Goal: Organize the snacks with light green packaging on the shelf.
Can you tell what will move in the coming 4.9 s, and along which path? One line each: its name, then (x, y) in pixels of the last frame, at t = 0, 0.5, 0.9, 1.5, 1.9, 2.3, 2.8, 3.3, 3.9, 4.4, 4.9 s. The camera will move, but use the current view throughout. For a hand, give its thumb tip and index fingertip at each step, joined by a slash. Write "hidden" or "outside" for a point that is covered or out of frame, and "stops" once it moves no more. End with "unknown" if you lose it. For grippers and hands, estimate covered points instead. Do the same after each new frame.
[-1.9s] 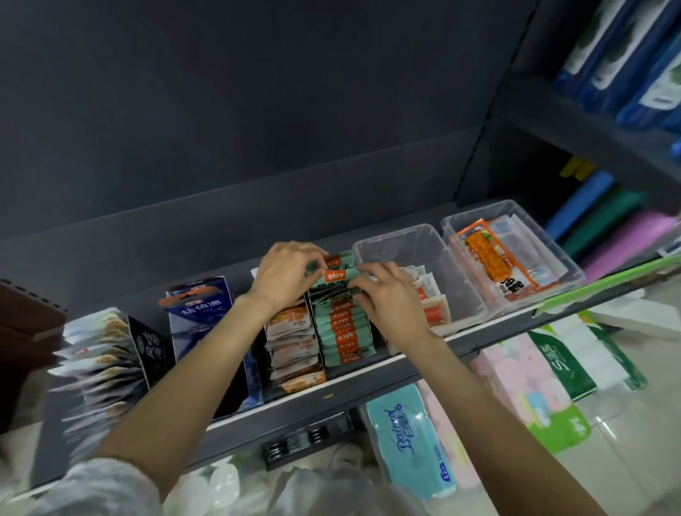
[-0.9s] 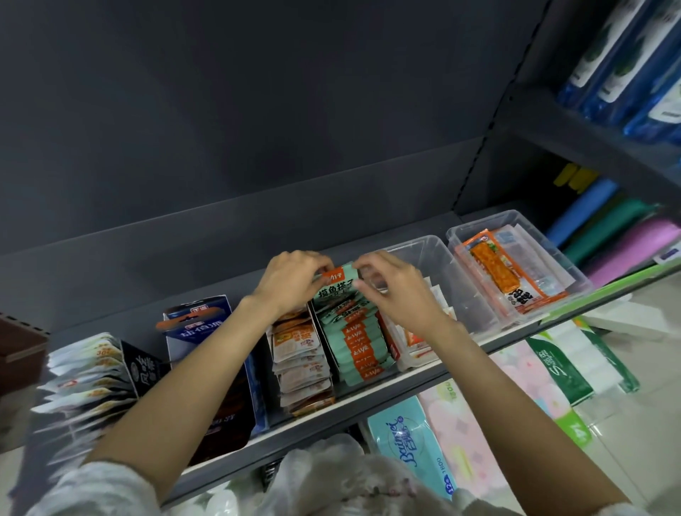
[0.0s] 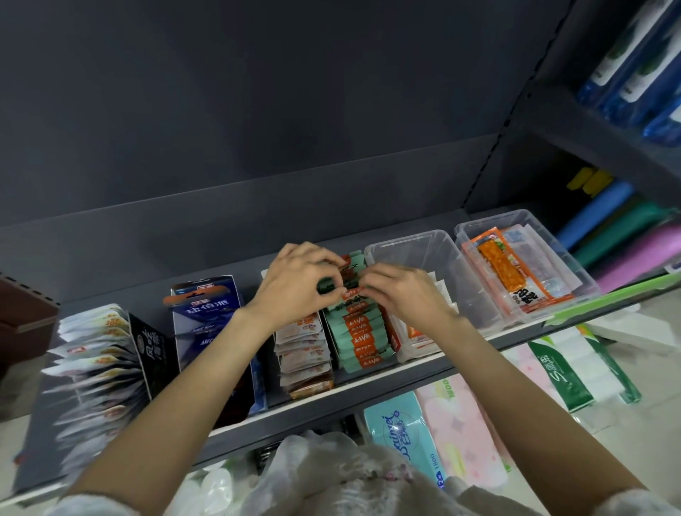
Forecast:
box of light green snack packets: (355, 317) (355, 313) (351, 311) (348, 304) (346, 300) (344, 297) (350, 299) (348, 299) (351, 316) (349, 324) (351, 324)
left hand: (345, 290)/(338, 288) (355, 307)/(348, 277) (342, 286)/(343, 274) (347, 311)/(347, 273) (331, 289)/(342, 274) (336, 295)/(350, 277) (344, 290)/(351, 274) (334, 295)/(351, 282) (333, 300)/(358, 291) (310, 315)/(319, 298) (337, 349)/(332, 322)
right hand: (361, 290)/(362, 286) (364, 300)/(367, 298) (368, 329)/(362, 304) (367, 300)/(355, 293) (371, 367)/(367, 323) (384, 321)/(374, 323) (376, 311)/(373, 285) (366, 320)/(364, 311) (363, 333)/(366, 299) (364, 346)/(377, 303) (363, 345)/(379, 304)

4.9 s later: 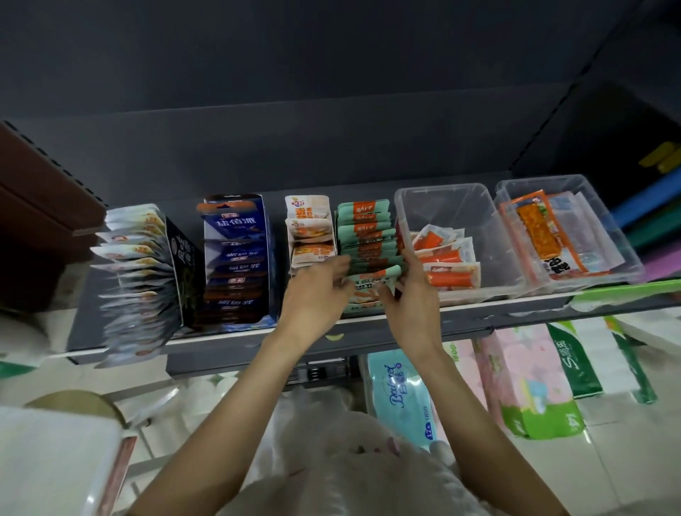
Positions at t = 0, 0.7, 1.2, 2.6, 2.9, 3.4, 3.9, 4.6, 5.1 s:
box of light green snack packets: (368, 259) (365, 258) (367, 255) (369, 244) (368, 245) (370, 250) (369, 252) (369, 247) (367, 246)
left hand: (351, 278)/(350, 254) (356, 261)/(346, 229) (361, 262)/(347, 226) (363, 262)/(359, 231) (354, 258)/(351, 220) (358, 253)/(360, 224) (356, 272)/(345, 233) (357, 260)/(350, 242) (350, 258)/(337, 248)
right hand: (377, 281)/(399, 245) (364, 244)/(392, 213) (383, 224)/(394, 197) (365, 250)/(393, 218) (376, 247)/(391, 220) (399, 240)/(408, 221) (379, 269)/(394, 226) (388, 267)/(409, 223) (381, 261)/(397, 228)

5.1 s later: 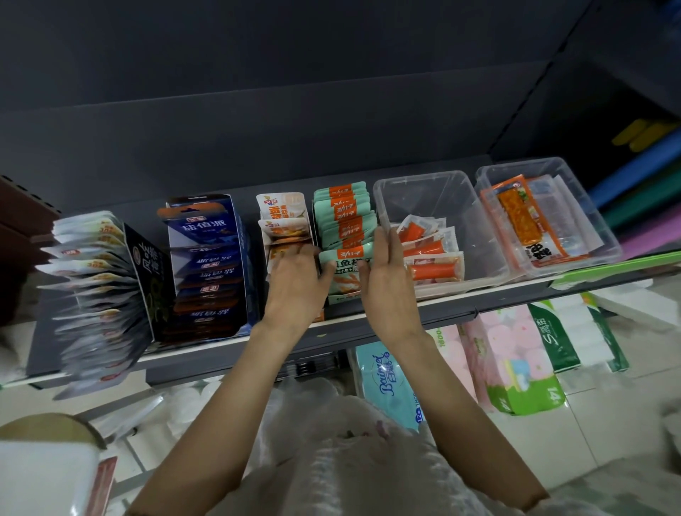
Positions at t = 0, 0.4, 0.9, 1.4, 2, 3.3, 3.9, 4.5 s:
left hand: (330, 258)/(316, 247) (327, 256)/(322, 245) (340, 255)/(324, 233) (338, 264)/(319, 215) (351, 264)/(334, 210) (355, 282)/(343, 188) (348, 234)/(349, 184) (351, 208)/(361, 173)
right hand: (362, 259)/(377, 224) (369, 260)/(384, 227) (357, 260)/(363, 215) (356, 274)/(383, 223) (349, 283)/(383, 225) (354, 278)/(382, 214) (359, 241)/(376, 210) (365, 267)/(369, 244)

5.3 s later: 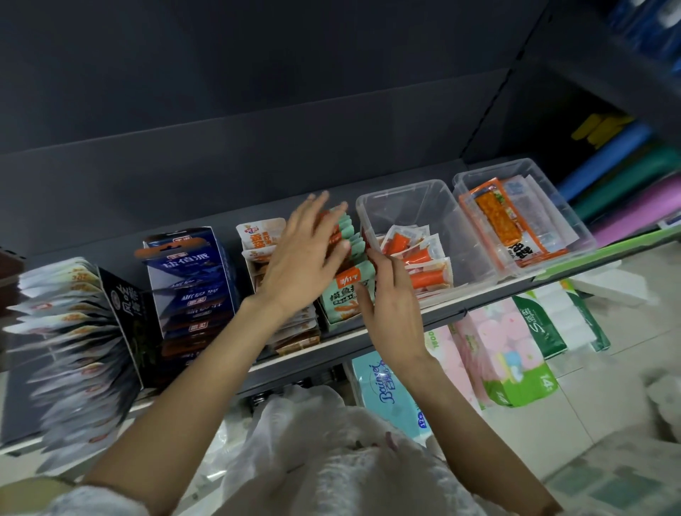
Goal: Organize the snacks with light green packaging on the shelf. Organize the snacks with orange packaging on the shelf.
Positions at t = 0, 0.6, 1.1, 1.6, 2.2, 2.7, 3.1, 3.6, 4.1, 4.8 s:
box of light green snack packets: (344, 271) (337, 262) (340, 267) (343, 276) (346, 271) (351, 262) (329, 286) stops
box of orange and white snack packets: (267, 268) (267, 268) (267, 268) (267, 268) (267, 268) (267, 268) (267, 268) (281, 297) (275, 289) (270, 291)
left hand: (347, 236)/(342, 195) (338, 274)/(322, 249) (334, 260)/(311, 241) (318, 255)/(310, 228) (346, 311)/(327, 239) (344, 297)/(329, 230) (347, 295)/(331, 233) (266, 318)/(251, 292) (282, 312)/(280, 280) (282, 299)/(267, 274)
right hand: (359, 285)/(368, 251) (353, 299)/(364, 240) (363, 266)/(358, 221) (358, 248)/(360, 205) (377, 306)/(352, 251) (378, 295)/(359, 242) (375, 301)/(361, 248) (303, 286)/(296, 264) (286, 238)/(272, 233) (285, 258)/(276, 252)

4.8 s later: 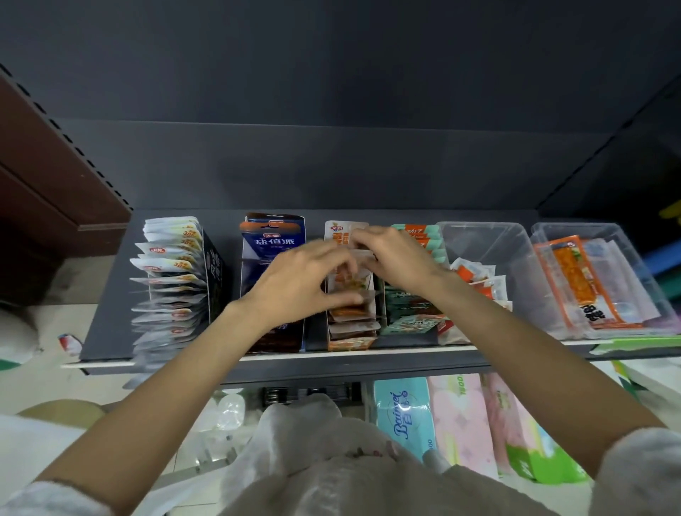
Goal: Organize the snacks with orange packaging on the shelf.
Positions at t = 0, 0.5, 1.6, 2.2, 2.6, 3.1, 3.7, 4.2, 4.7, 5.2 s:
left hand: (361, 294)/(350, 269) (363, 331)/(371, 280) (357, 329)/(364, 308) (343, 293)/(364, 279) (345, 284)/(331, 230) (366, 274)/(333, 228) (352, 266)/(327, 220) (341, 267)/(332, 244) (342, 266)/(340, 245) (348, 267)/(342, 250)
right hand: (361, 260)/(355, 253) (358, 256)/(357, 245) (358, 267)/(354, 254) (361, 261)/(354, 257) (372, 251)/(366, 231) (379, 242)/(370, 213) (355, 224)/(359, 221) (406, 233)/(387, 222) (344, 266)/(359, 253) (364, 275)/(363, 249)

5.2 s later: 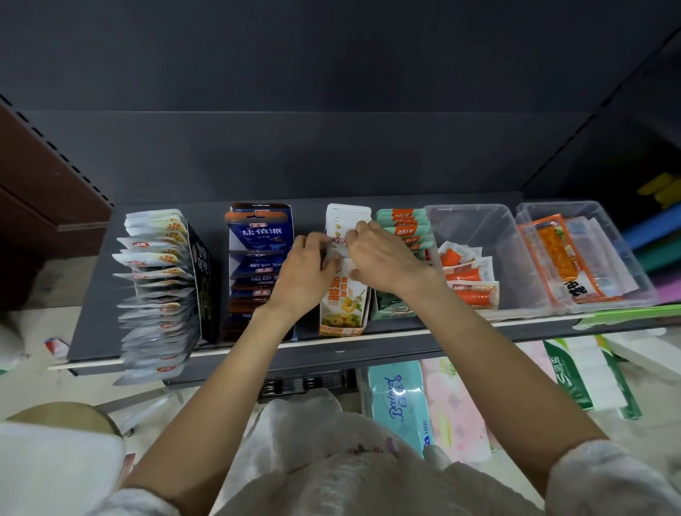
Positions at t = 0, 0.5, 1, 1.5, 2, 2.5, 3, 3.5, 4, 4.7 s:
box of orange and white snack packets: (346, 271) (344, 270) (345, 267) (328, 267) (331, 268) (330, 268) (331, 269) (332, 269) (334, 262) (333, 261)
left hand: (336, 254)/(330, 237) (345, 286)/(311, 232) (341, 263)/(342, 231) (322, 263)/(305, 239) (329, 248)/(303, 223) (330, 261)/(327, 229) (321, 265)/(324, 241) (315, 254)/(326, 226) (339, 270)/(331, 234) (343, 270)/(328, 224)
right hand: (352, 262)/(351, 236) (360, 259)/(345, 225) (343, 291)/(369, 243) (331, 287)/(351, 238) (320, 260)/(326, 225) (339, 275)/(348, 234) (353, 283)/(352, 250) (341, 262)/(338, 237) (357, 264)/(354, 224) (334, 277)/(352, 228)

